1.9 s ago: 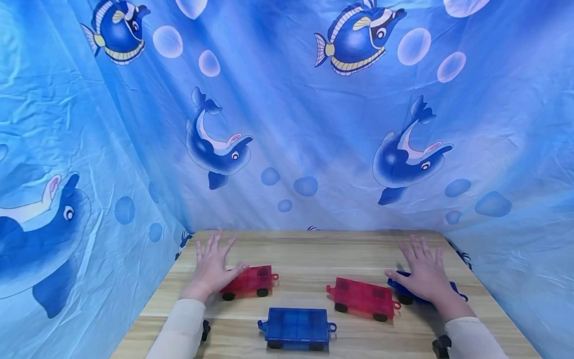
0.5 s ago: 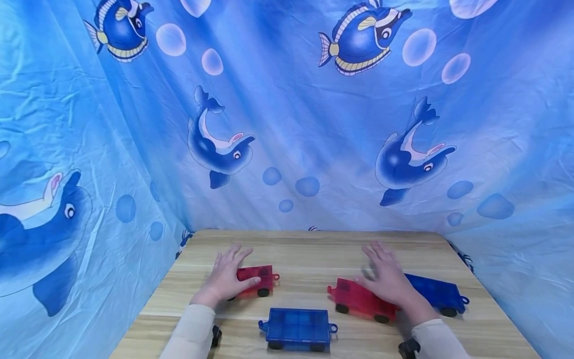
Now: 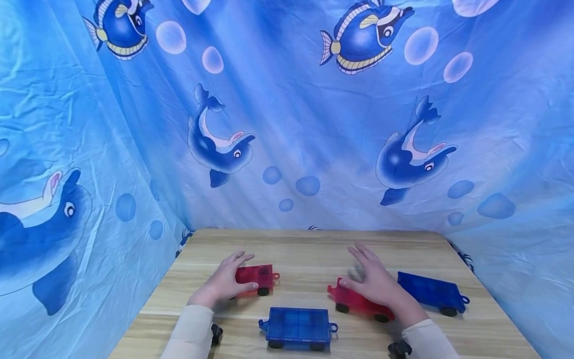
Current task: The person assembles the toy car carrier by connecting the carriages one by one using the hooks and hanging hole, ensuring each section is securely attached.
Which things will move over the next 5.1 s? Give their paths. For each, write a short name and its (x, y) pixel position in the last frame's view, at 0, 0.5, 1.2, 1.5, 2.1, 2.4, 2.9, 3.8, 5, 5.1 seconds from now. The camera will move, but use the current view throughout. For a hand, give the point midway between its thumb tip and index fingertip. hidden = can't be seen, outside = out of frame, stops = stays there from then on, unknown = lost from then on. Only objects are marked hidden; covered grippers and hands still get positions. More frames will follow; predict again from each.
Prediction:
red toy carriage: (247, 279) (247, 279) (245, 280) (245, 281) (245, 280) (245, 281) (243, 277) (238, 269) (240, 276) (240, 277)
blue toy carriage: (299, 327) (299, 327) (299, 327) (299, 327) (298, 324) (296, 321) (293, 312) (292, 294) (295, 286) (295, 286)
left hand: (250, 272) (250, 282) (246, 283) (245, 284) (246, 284) (246, 285) (241, 279) (235, 271) (238, 278) (238, 278)
right hand: (340, 266) (314, 281) (296, 315) (294, 329) (293, 329) (290, 325) (288, 317) (290, 298) (294, 291) (294, 290)

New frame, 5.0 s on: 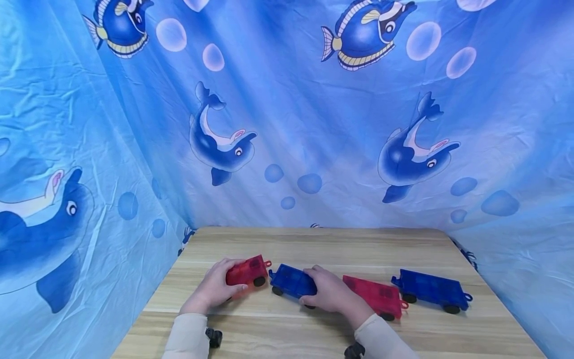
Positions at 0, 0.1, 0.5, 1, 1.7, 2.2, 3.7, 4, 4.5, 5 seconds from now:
red toy carriage: (242, 274) (242, 275) (242, 276) (242, 278) (241, 280) (238, 281) (218, 284) stops
blue toy carriage: (297, 284) (297, 284) (297, 284) (297, 284) (297, 284) (296, 285) (277, 282) stops
left hand: (240, 276) (240, 277) (241, 278) (241, 280) (240, 282) (236, 284) (216, 287) (213, 288) (211, 287) (215, 282)
right hand: (296, 289) (296, 288) (296, 288) (296, 288) (296, 289) (298, 289) (345, 296) stops

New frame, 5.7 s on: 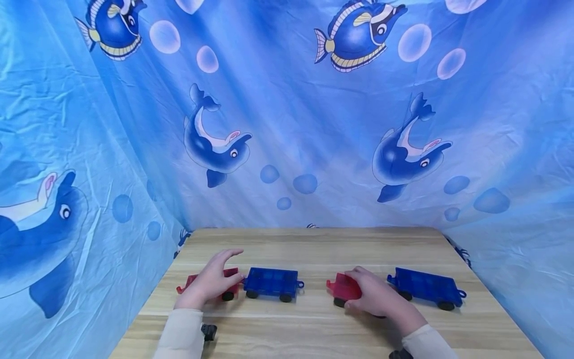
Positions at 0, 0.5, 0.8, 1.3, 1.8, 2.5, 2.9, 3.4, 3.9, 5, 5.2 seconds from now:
red toy carriage: (361, 293) (355, 289) (350, 285) (343, 283) (339, 283) (336, 285) (333, 285) (327, 283) stops
left hand: (237, 264) (261, 265) (273, 265) (283, 274) (285, 286) (279, 284) (276, 282) (275, 279) (275, 279) (277, 282) (277, 284)
right hand: (340, 293) (335, 288) (331, 285) (324, 283) (320, 283) (316, 286) (314, 286) (307, 286) stops

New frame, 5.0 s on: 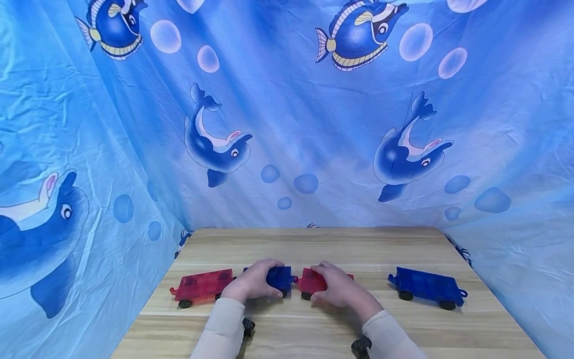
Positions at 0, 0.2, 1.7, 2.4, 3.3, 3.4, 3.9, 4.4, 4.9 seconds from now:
blue toy carriage: (428, 286) (428, 286) (428, 286) (428, 286) (427, 286) (426, 285) (422, 287) (417, 287) (412, 287)
right hand: (305, 286) (305, 286) (325, 282) (377, 274) (394, 279) (394, 279) (389, 280) (384, 282) (379, 283)

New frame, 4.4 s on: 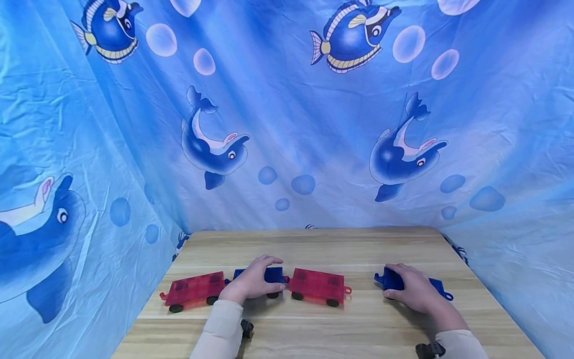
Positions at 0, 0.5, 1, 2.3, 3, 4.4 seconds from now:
blue toy carriage: (413, 286) (409, 286) (406, 287) (396, 290) (394, 292) (388, 291)
left hand: (278, 277) (278, 275) (283, 267) (321, 285) (326, 288) (325, 293)
right hand: (381, 281) (376, 282) (374, 284) (365, 287) (362, 290) (357, 293)

